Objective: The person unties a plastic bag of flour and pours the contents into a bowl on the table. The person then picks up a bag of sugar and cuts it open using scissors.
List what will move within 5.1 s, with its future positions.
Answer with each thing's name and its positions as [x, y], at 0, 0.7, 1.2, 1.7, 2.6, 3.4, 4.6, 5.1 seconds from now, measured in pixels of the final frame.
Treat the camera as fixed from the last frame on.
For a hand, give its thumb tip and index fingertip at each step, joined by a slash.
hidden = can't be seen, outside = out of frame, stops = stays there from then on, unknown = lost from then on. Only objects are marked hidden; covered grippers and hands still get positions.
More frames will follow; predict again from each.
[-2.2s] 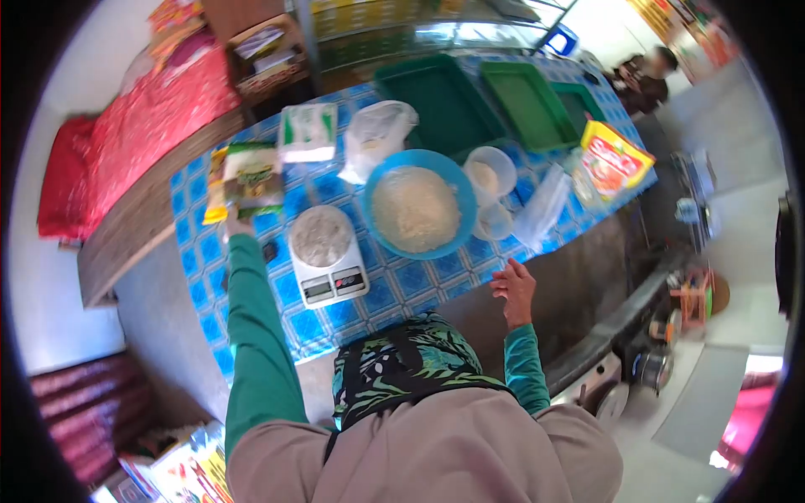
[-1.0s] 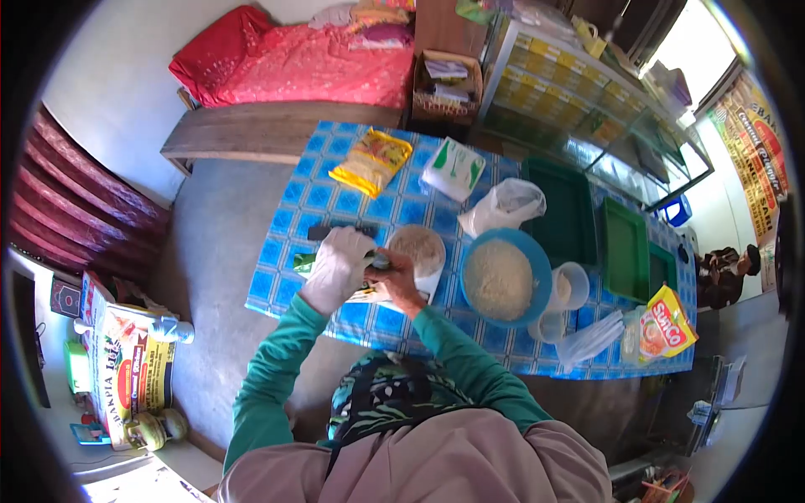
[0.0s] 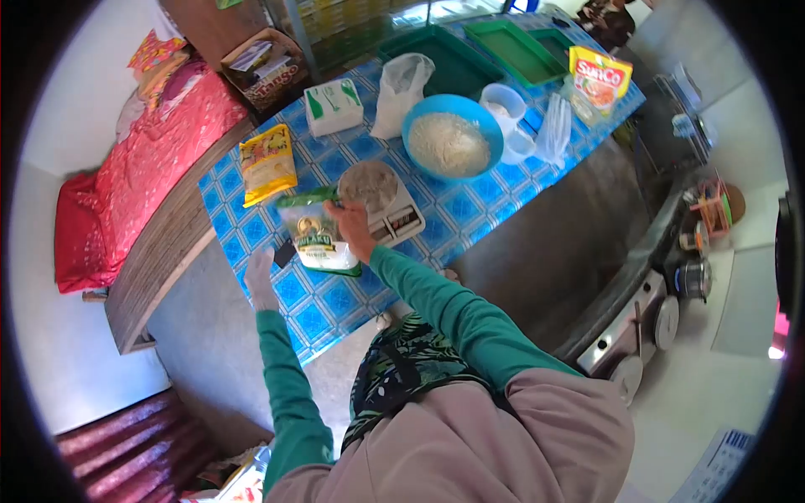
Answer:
green and white sugar bag: [320, 234] [343, 235] stops
left hand: [269, 255]/[265, 248] [321, 256]/[316, 245] [312, 253]/[308, 246] [195, 198]/[199, 198] [193, 40]/[190, 40] outside outside [170, 176]/[169, 181]
right hand: [325, 204]/[324, 212] [407, 344]/[403, 335] [333, 464]/[333, 463] [246, 383]/[245, 381] [228, 333]/[233, 332] [192, 305]/[193, 304] [209, 309]/[206, 309] [172, 208]/[176, 180]

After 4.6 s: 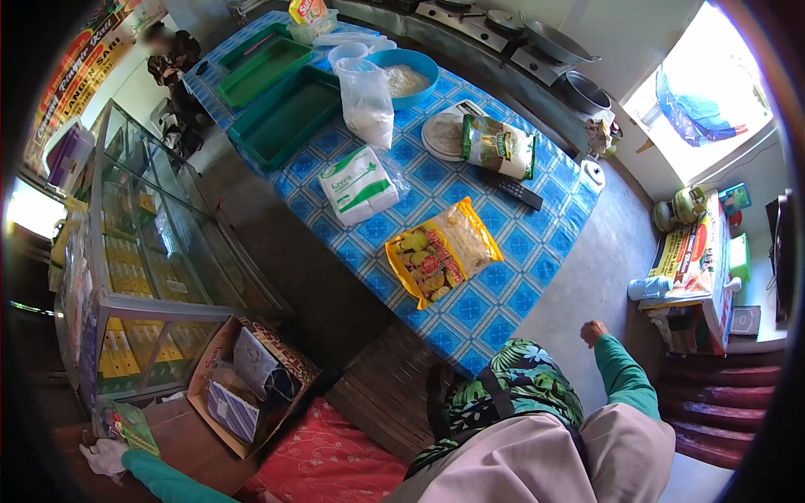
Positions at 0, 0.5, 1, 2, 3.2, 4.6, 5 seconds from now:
green and white sugar bag: [498, 147] [498, 147] [498, 147] [503, 146] [415, 1] [359, 9] [347, 18]
black-handled scissors: hidden [569, 243] [638, 209] [624, 123] [405, 4] hidden [365, 9]
bundle of clear plastic bags: [352, 41] [352, 41] [352, 41] [352, 41] [352, 41] [331, 40] [333, 43]
left hand: [88, 436]/[83, 447] [567, 270]/[576, 259] [627, 206]/[627, 188] [496, 133]/[486, 143] outside [357, 9]/[348, 10] [344, 11]/[336, 14]
right hand: [580, 334]/[581, 339] [592, 249]/[562, 266] [642, 212]/[634, 210] [627, 125]/[622, 126] [405, 6]/[405, 11] [325, 21]/[322, 18] [363, 11]/[355, 16]

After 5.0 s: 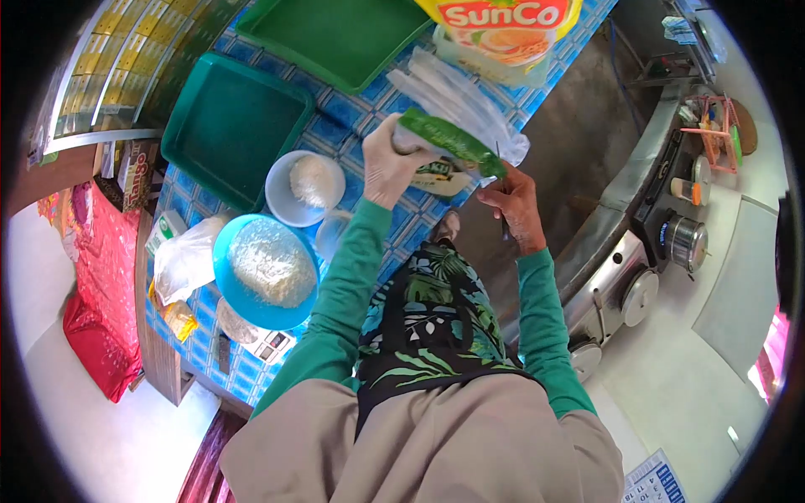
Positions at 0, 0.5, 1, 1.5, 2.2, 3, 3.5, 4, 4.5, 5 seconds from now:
green and white sugar bag: [448, 151] [427, 323] [363, 363] [369, 371] [370, 358] [462, 346] [610, 277] [662, 195] [669, 83] outside
black-handled scissors: [502, 189] [474, 308] [410, 338] [432, 343] [425, 343] [496, 333] [619, 287] [659, 235] [685, 129] [685, 24]
blue bowl of flour: [267, 272] [267, 272] [267, 272] [267, 272] [267, 272] [257, 302] [443, 226] [607, 78] [562, 7] [560, 0]
left hand: [439, 149]/[423, 128] [420, 297]/[407, 278] [361, 335]/[351, 317] [351, 337]/[359, 327] [353, 333]/[355, 319] [279, 355]/[274, 351] [411, 324]/[419, 327] [597, 122]/[595, 105] [572, 36]/[553, 28] [629, 21]/[621, 27]
right hand: [482, 186]/[486, 161] [449, 304]/[455, 296] [390, 330]/[394, 323] [409, 332]/[414, 327] [405, 320]/[409, 318] [474, 335]/[481, 339] [605, 280]/[610, 285] [662, 208]/[664, 216] [680, 104]/[686, 109] outside/[677, 4]

